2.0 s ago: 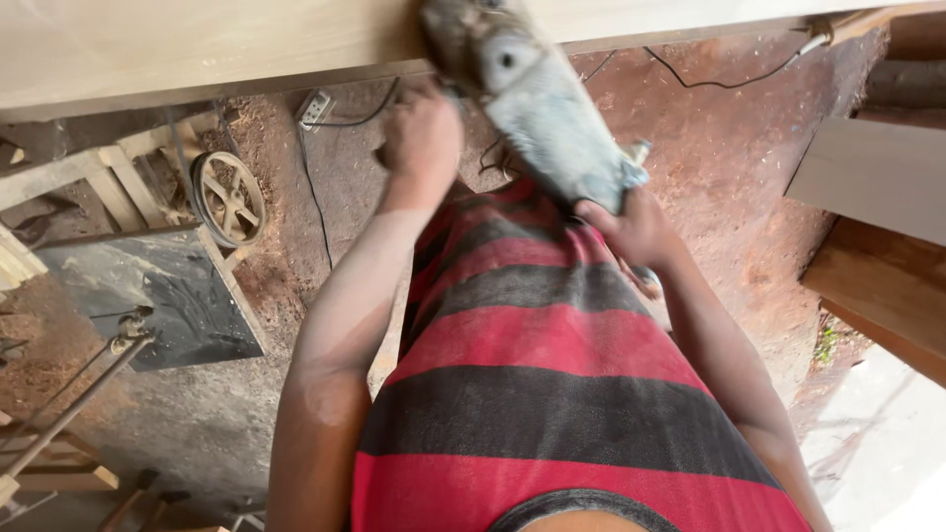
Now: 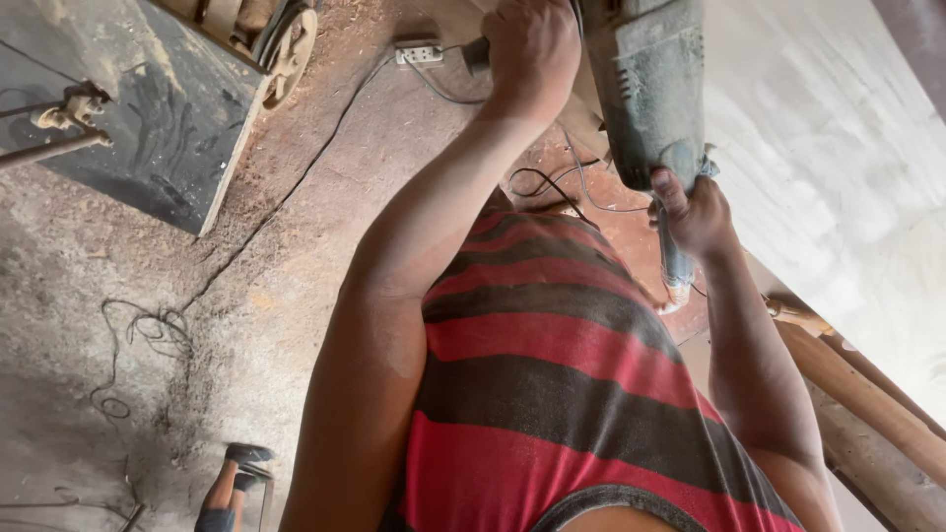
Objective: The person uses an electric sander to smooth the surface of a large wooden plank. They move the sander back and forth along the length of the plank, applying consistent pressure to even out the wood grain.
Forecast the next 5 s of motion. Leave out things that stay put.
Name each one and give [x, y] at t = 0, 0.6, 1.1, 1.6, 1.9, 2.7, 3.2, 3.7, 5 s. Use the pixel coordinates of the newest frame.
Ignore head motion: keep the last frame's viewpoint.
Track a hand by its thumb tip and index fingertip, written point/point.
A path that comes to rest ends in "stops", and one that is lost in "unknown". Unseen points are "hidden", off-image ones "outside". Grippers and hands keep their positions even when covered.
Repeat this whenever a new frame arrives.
blue-grey electric disc sander: [656, 86] [728, 105] [607, 17] [678, 34] [724, 95] [591, 10] [610, 118] [518, 9] [785, 275]
left hand: [552, 2]/[546, 20] [652, 42]/[638, 43] unknown
right hand: [660, 173]/[660, 196] [717, 209]/[698, 228] [613, 84]/[621, 112] [682, 123]/[681, 158] [720, 188]/[706, 213] [605, 103]/[615, 148] [634, 200]/[637, 217] [557, 125]/[568, 132] [750, 331]/[724, 326]

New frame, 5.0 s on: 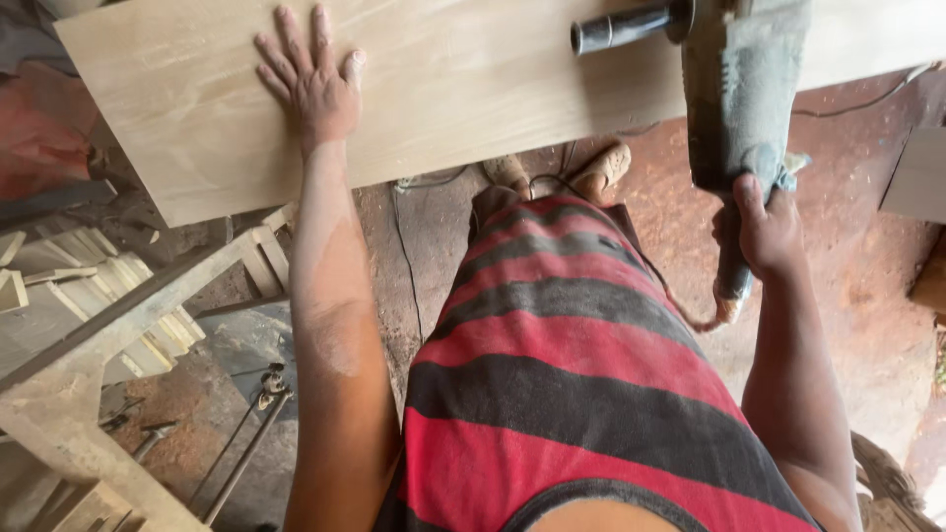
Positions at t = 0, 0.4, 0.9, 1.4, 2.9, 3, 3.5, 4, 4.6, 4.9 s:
blue-grey electric disc sander: [739, 81] [550, 104] [507, 125] [574, 91] [588, 97] [610, 82] [700, 42] [506, 60] [578, 42] [685, 11]
left hand: [357, 54]/[317, 8] [451, 113]/[439, 81] [415, 135]/[405, 131] [484, 87]/[466, 73] [479, 103]/[472, 108] [500, 93]/[494, 96] [589, 26]/[580, 26] [416, 68]/[412, 73] [472, 41]/[464, 52] [565, 7]/[557, 8]
right hand: [740, 167]/[733, 177] [595, 187]/[618, 171] [557, 188]/[582, 167] [627, 171]/[651, 194] [638, 170]/[662, 178] [663, 160]/[685, 171] [737, 135]/[741, 155] [562, 137]/[585, 137] [618, 128]/[646, 137] [714, 111]/[736, 133]

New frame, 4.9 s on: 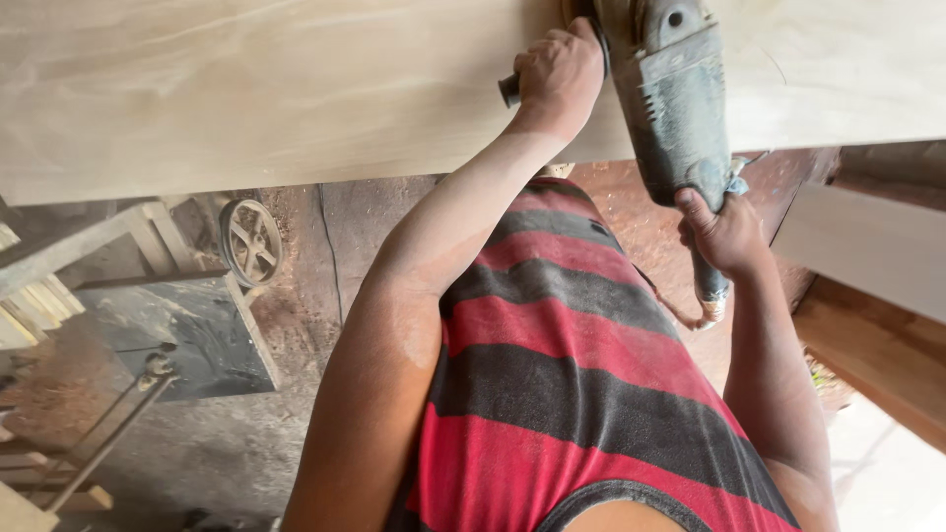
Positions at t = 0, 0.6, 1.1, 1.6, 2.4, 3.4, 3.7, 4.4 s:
blue-grey electric disc sander: [678, 95] [712, 142] [478, 130] [630, 158] [711, 172] [428, 55] [567, 59] [641, 41]
left hand: [577, 49]/[568, 47] [630, 75]/[623, 75] [373, 117]/[379, 122] [529, 123]/[521, 121] [636, 107]/[630, 108] [330, 19]/[323, 16] [463, 4]/[453, 1] outside
right hand: [678, 192]/[689, 214] [700, 233]/[697, 247] [520, 217]/[555, 195] [648, 245]/[667, 257] [700, 260]/[694, 270] [477, 136]/[514, 156] [589, 146]/[606, 176] [665, 153]/[685, 167]

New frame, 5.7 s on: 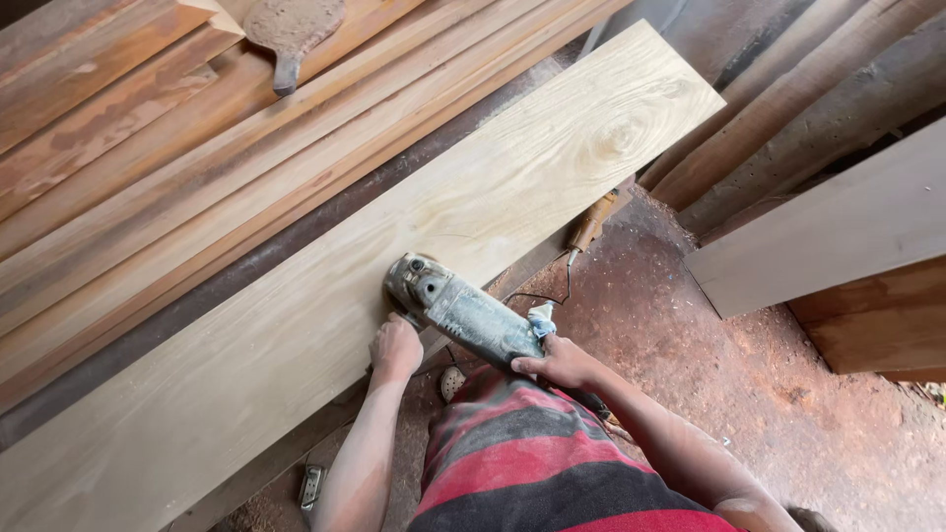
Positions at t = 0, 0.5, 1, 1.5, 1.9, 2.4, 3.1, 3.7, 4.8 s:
blue-grey electric disc sander: [470, 316] [480, 310] [562, 278] [553, 271] [458, 294] [512, 275] [577, 244] [577, 290] [633, 312]
left hand: [403, 330]/[393, 321] [419, 330]/[406, 322] [492, 293]/[479, 284] [483, 284]/[475, 279] [395, 314]/[391, 315] [446, 288]/[430, 282] [506, 238]/[500, 236] [502, 275]/[494, 264] [562, 285]/[555, 276]
right hand: [513, 362]/[537, 344] [542, 358]/[569, 341] [617, 324]/[634, 316] [601, 320]/[624, 316] [520, 327]/[535, 298] [567, 310]/[585, 289] [621, 305]/[647, 288] [618, 356]/[644, 331] [670, 379]/[697, 372]

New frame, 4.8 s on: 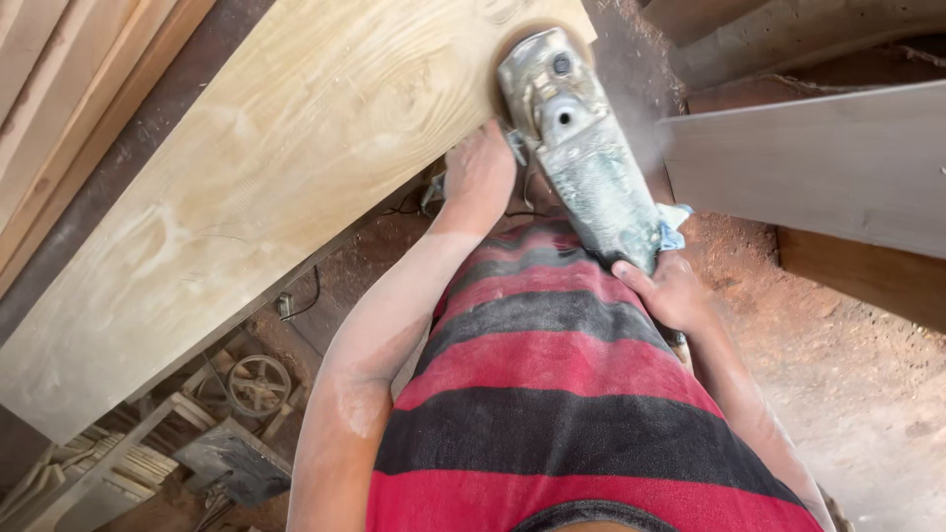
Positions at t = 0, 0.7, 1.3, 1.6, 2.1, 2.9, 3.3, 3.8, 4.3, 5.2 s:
blue-grey electric disc sander: [588, 174] [575, 149] [457, 205] [443, 201] [566, 137] [551, 138] [414, 200] [364, 249] [510, 186] [505, 170]
left hand: [497, 131]/[492, 117] [477, 144]/[473, 143] [380, 221]/[369, 218] [369, 229]/[366, 225] [471, 160]/[460, 154] [468, 128]/[464, 118] [370, 213]/[355, 205] [315, 277]/[308, 266] [421, 207]/[403, 189] [417, 155]/[404, 134]
right hand: [616, 262]/[656, 253] [623, 244]/[646, 231] [524, 274]/[549, 243] [516, 256]/[539, 216] [632, 210]/[668, 199] [602, 235]/[619, 233] [488, 266]/[506, 254] [431, 292]/[465, 274] [573, 251]/[615, 235] [542, 254]/[593, 233]

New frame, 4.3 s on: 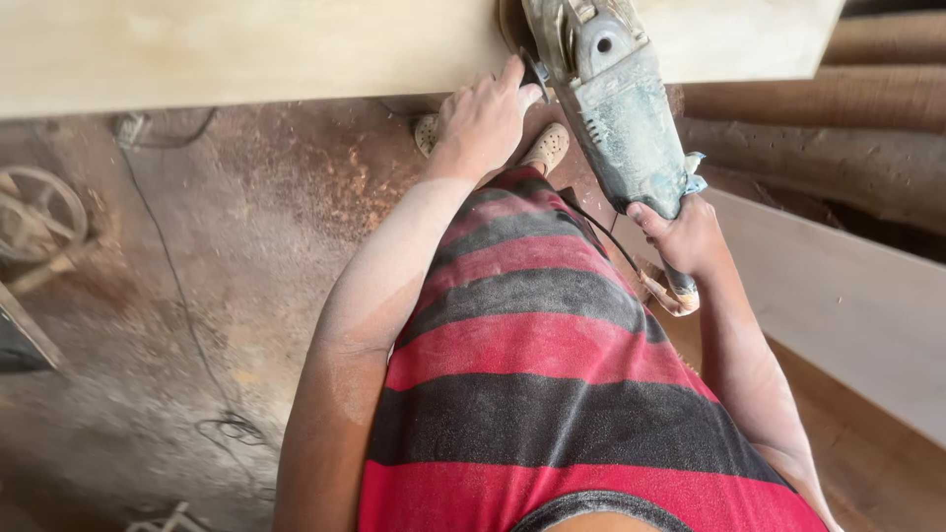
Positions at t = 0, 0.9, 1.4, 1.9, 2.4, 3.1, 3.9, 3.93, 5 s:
blue-grey electric disc sander: [621, 115] [617, 99] [618, 80] [648, 80] [604, 105] [724, 85] [625, 109] [624, 108] [658, 85]
left hand: [534, 82]/[512, 55] [562, 28]/outside [563, 8]/outside [553, 16]/outside [504, 53]/[500, 29] [631, 25]/[626, 8] [548, 49]/[542, 28] [549, 46]/[543, 26] [577, 19]/[569, 5]
right hand: [631, 205]/[658, 210] [603, 195]/[633, 202] [601, 185]/[631, 200] [630, 186]/[626, 203] [606, 209]/[616, 207] [707, 182]/[707, 201] [614, 206]/[635, 221] [615, 206]/[633, 222] [648, 190]/[651, 207]

